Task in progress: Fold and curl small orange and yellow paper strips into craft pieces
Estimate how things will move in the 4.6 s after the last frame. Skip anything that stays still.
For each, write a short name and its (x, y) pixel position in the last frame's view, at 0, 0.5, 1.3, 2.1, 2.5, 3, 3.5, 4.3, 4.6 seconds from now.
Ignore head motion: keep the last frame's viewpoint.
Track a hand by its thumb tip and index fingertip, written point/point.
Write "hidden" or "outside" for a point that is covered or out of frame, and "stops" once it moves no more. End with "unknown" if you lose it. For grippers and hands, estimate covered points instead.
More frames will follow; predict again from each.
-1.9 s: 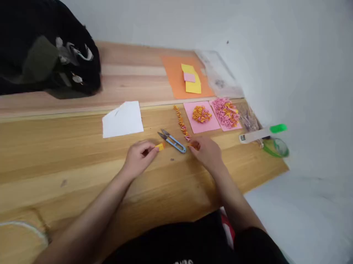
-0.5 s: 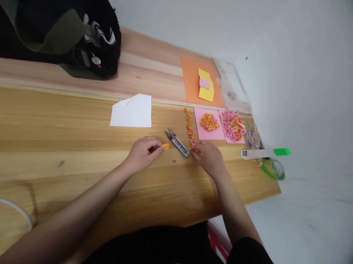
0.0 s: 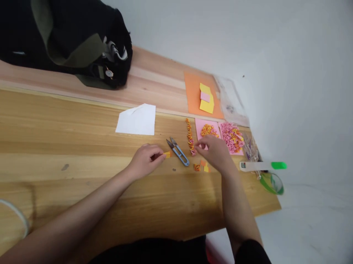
curled orange paper piece: (195, 146) (182, 117) stops
curled orange paper piece: hidden hidden hidden (199, 168) (199, 169) (199, 168) (188, 122) (184, 120) (184, 120)
right hand: (196, 145)/(194, 148) (184, 117)/(181, 118) (202, 167)/(196, 165) (199, 169)/(198, 170) (199, 168)/(198, 169) (201, 169)/(199, 172) (192, 125)/(189, 127) (192, 116)/(190, 117) (197, 119)/(195, 120)

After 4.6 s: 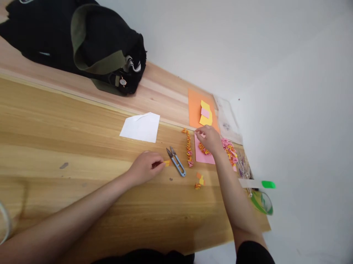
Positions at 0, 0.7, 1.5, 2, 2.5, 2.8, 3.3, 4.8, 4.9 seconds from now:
small bunch of curled orange paper pieces: (197, 186) (197, 186) (199, 186) (197, 187) (201, 155) (185, 133) stops
right hand: (198, 133)/(195, 133) (189, 128)/(184, 128) (197, 189)/(200, 185) (196, 188)/(194, 187) (199, 157)/(197, 157) (185, 134)/(183, 133) stops

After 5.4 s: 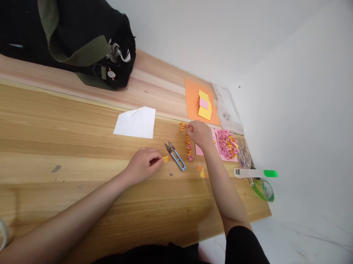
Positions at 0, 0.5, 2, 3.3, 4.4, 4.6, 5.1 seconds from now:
right hand: (189, 129)/(187, 129) (190, 129)/(186, 127) (187, 130)/(183, 129) (184, 131)/(178, 127) (186, 129)/(181, 128) stops

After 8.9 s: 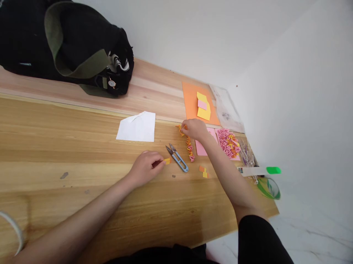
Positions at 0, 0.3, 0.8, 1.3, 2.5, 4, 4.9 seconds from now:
right hand: (184, 129)/(183, 129) (184, 131)/(183, 131) (181, 131)/(181, 131) (183, 129)/(182, 129) (184, 132)/(184, 133) (181, 136)/(183, 137) (192, 139)/(191, 139)

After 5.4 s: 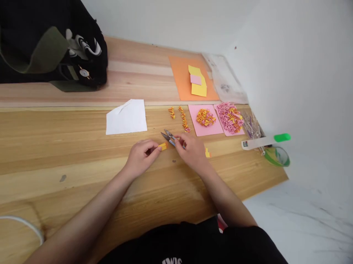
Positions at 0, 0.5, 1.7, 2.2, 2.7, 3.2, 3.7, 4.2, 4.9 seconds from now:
right hand: (175, 141)/(172, 140) (174, 118)/(176, 117) (179, 130)/(181, 131) (175, 149)/(175, 145) (165, 147)/(162, 147) (167, 145)/(164, 146) (166, 146)/(166, 150) (164, 147)/(165, 150) (159, 153)/(162, 151)

